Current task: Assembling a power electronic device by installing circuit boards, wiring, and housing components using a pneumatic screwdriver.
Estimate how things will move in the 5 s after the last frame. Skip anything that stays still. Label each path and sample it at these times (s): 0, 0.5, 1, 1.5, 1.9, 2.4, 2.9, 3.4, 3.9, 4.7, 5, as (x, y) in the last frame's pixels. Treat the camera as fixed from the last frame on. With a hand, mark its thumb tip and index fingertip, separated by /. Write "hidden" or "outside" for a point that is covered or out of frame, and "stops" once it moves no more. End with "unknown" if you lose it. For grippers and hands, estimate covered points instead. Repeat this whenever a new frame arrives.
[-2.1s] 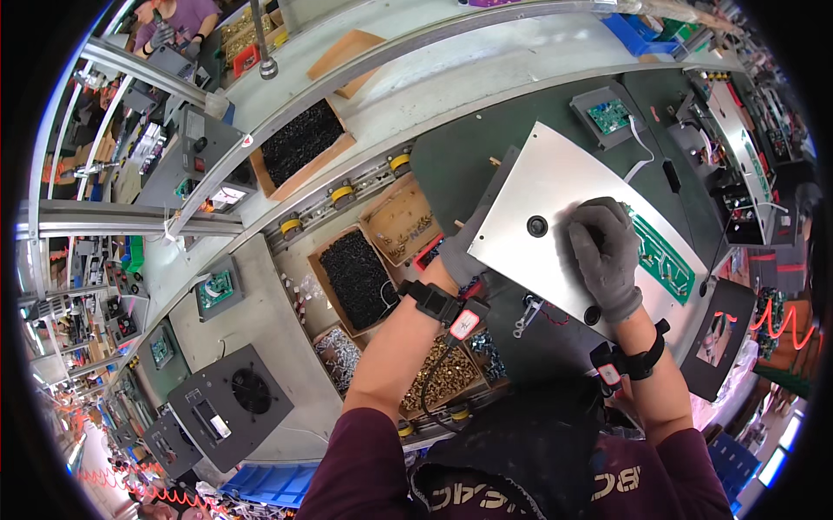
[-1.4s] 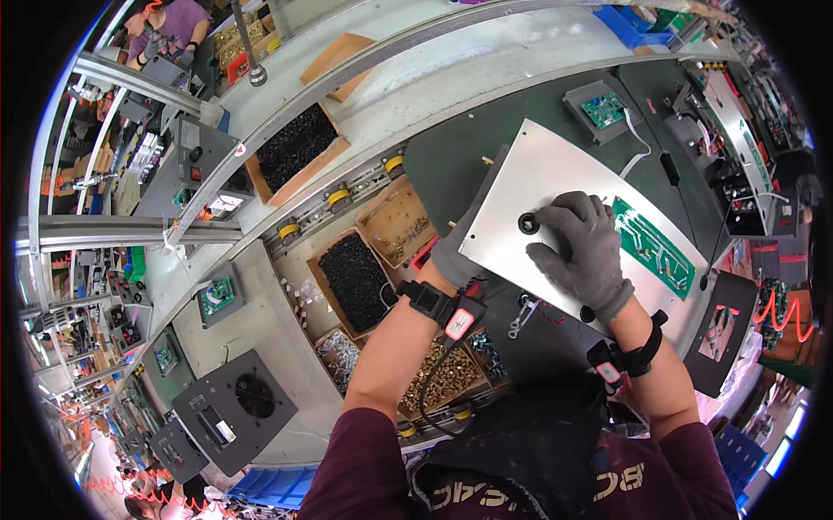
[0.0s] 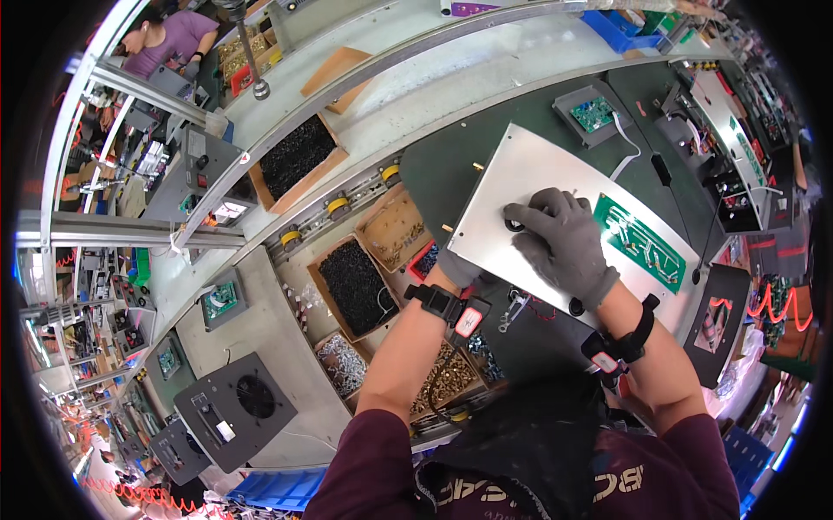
device housing with silver panel and green circuit board: (568, 221) (629, 303) (612, 274) (607, 273) (628, 296) (628, 296) (644, 244) (735, 224) stops
dark green conveyor pallet: (521, 331) (521, 331) (521, 331) (521, 331) (521, 331) (546, 340) (607, 339) (686, 293) (694, 343) stops
beige conveyor pallet: (265, 343) (265, 343) (265, 343) (265, 343) (265, 343) (265, 343) (265, 343) (265, 343) (282, 380) (390, 376) (484, 307)
dark gray chassis with fan and heat sinks: (236, 411) (236, 411) (236, 411) (236, 411) (236, 411) (236, 411) (236, 411) (236, 411) (235, 415) (309, 408) (395, 356)
red and black wire with white plug: hidden hidden (491, 184) (497, 169) (487, 161) (492, 138) (492, 138) (492, 138) hidden hidden hidden
left hand: (523, 228)/(521, 185) (413, 236)/(449, 217) (482, 236)/(484, 217) (483, 243)/(491, 228) (455, 255)/(463, 239) (494, 349)/(485, 343) (526, 339)/(506, 336) (619, 295)/(603, 294) (366, 411)/(345, 419) (474, 390)/(466, 394) (542, 381)/(537, 370)
right hand: (522, 243)/(520, 212) (510, 231)/(510, 217) (513, 229)/(512, 210) (509, 201)/(512, 191) (525, 172)/(527, 161) (647, 77)/(635, 59) (723, 332)/(726, 322) (761, 314)/(760, 290) (586, 256)/(580, 245) (578, 249)/(572, 240) (581, 250)/(576, 242)

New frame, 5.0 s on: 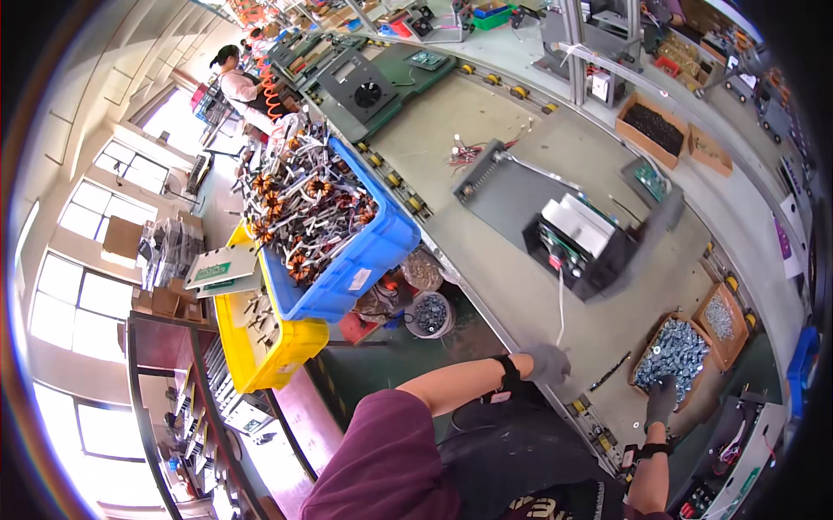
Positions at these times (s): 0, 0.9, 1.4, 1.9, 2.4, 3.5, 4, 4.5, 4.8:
beige conveyor pallet: (612, 305) (660, 263) stops
dark gray chassis with fan and heat sinks: (573, 234) (675, 356) stops
single red and black wire lead: hidden hidden (503, 115) (540, 177) (551, 218) (567, 192) (522, 173) (493, 172) hidden
left hand: (560, 379)/(563, 374) (518, 151)/(515, 150) (504, 96)/(505, 98) (528, 201)/(535, 200) (527, 239)/(536, 233) (555, 190)/(567, 195) (513, 170)/(524, 178) (486, 174)/(499, 179) (447, 171)/(453, 168)
right hand: (657, 384)/(661, 379) (589, 418)/(590, 411) (575, 320)/(577, 323) (567, 244)/(571, 241) (603, 210)/(581, 212) (593, 197)/(591, 181) (538, 173)/(536, 163) (496, 180)/(497, 164) (532, 167)/(534, 155)

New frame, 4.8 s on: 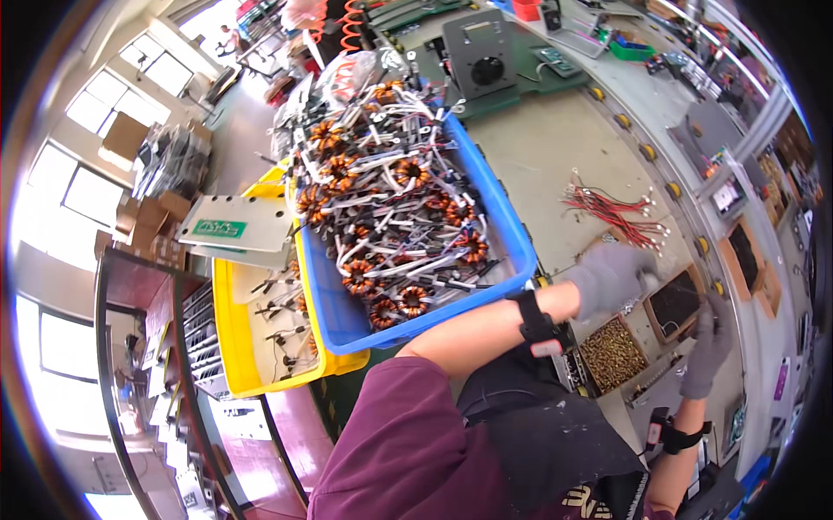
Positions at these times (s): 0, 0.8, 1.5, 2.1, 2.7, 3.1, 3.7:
copper toroidal coil with white leads: hidden (342, 174) (384, 124) (692, 226) (708, 232) (714, 289) (660, 368)
single red and black wire lead: hidden hidden hidden (679, 357) (688, 357) (660, 348) hidden
left hand: (642, 276)/(643, 270) (344, 175)/(312, 175) (386, 132)/(344, 115) (678, 223)/(668, 178) (686, 223)/(689, 191) (725, 287)/(730, 287) (674, 369)/(689, 357)
right hand: (704, 310)/(707, 296) (691, 315)/(687, 310) (690, 335)/(690, 323) (718, 378)/(719, 361) (717, 386)/(712, 372) (681, 388)/(690, 377) (598, 442)/(605, 434)

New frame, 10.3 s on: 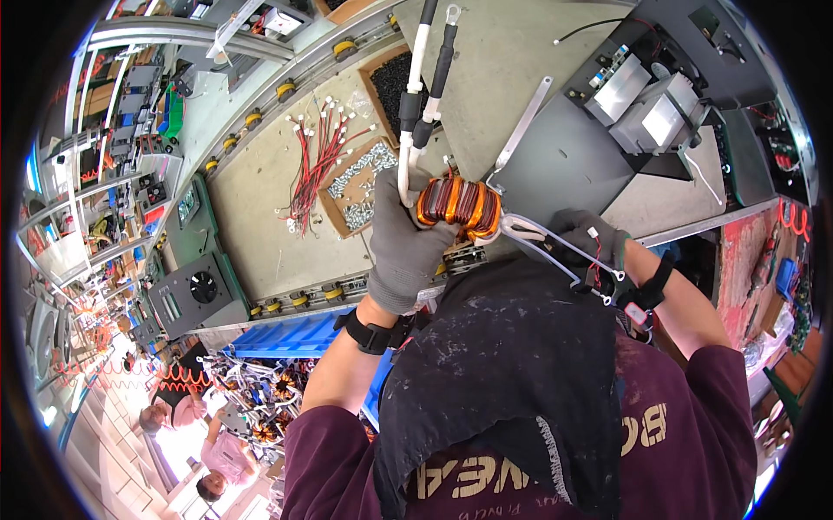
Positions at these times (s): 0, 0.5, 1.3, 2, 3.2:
copper toroidal coil with white leads: (459, 208) (466, 205) (520, 168) (504, 186) (585, 153)
left hand: (453, 221)/(424, 181) (460, 224)/(428, 172) (490, 195)/(462, 157) (481, 202)/(447, 159) (592, 156)/(596, 151)
right hand: (552, 241)/(552, 240) (554, 240)/(553, 238) (563, 210)/(562, 208) (599, 226)/(588, 219) (620, 249)/(611, 228)

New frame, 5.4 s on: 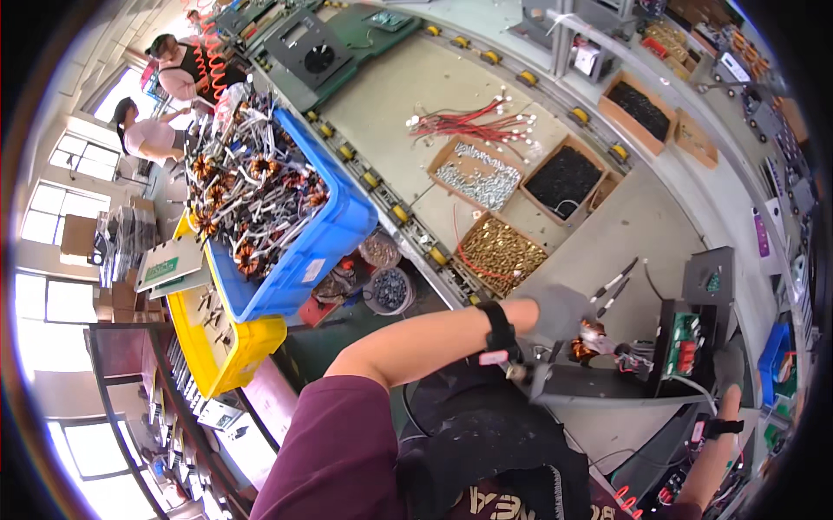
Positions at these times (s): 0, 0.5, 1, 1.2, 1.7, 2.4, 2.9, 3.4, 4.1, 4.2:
dark gray chassis with fan and heat sinks: (657, 351) (677, 340) stops
bundle of red and black wires with white connectors: (469, 125) (469, 125) (476, 134) (479, 136) (499, 80) (577, 204) (575, 210) (562, 196) (548, 187) (550, 190)
left hand: (568, 326)/(582, 319) (473, 265)/(473, 265) (463, 142)/(469, 122) (460, 137)/(461, 133) (491, 93)/(505, 108) (565, 249)/(572, 241) (562, 241)/(566, 246) (554, 233)/(559, 235) (549, 226)/(562, 225) (548, 233)/(558, 233)
right hand: (721, 353)/(723, 353) (614, 306)/(622, 284) (626, 269)/(632, 257) (601, 233)/(604, 219) (536, 157)/(548, 143) (575, 249)/(592, 240) (654, 225)/(645, 211) (634, 211)/(629, 204) (595, 210)/(604, 201) (581, 209)/(594, 201)

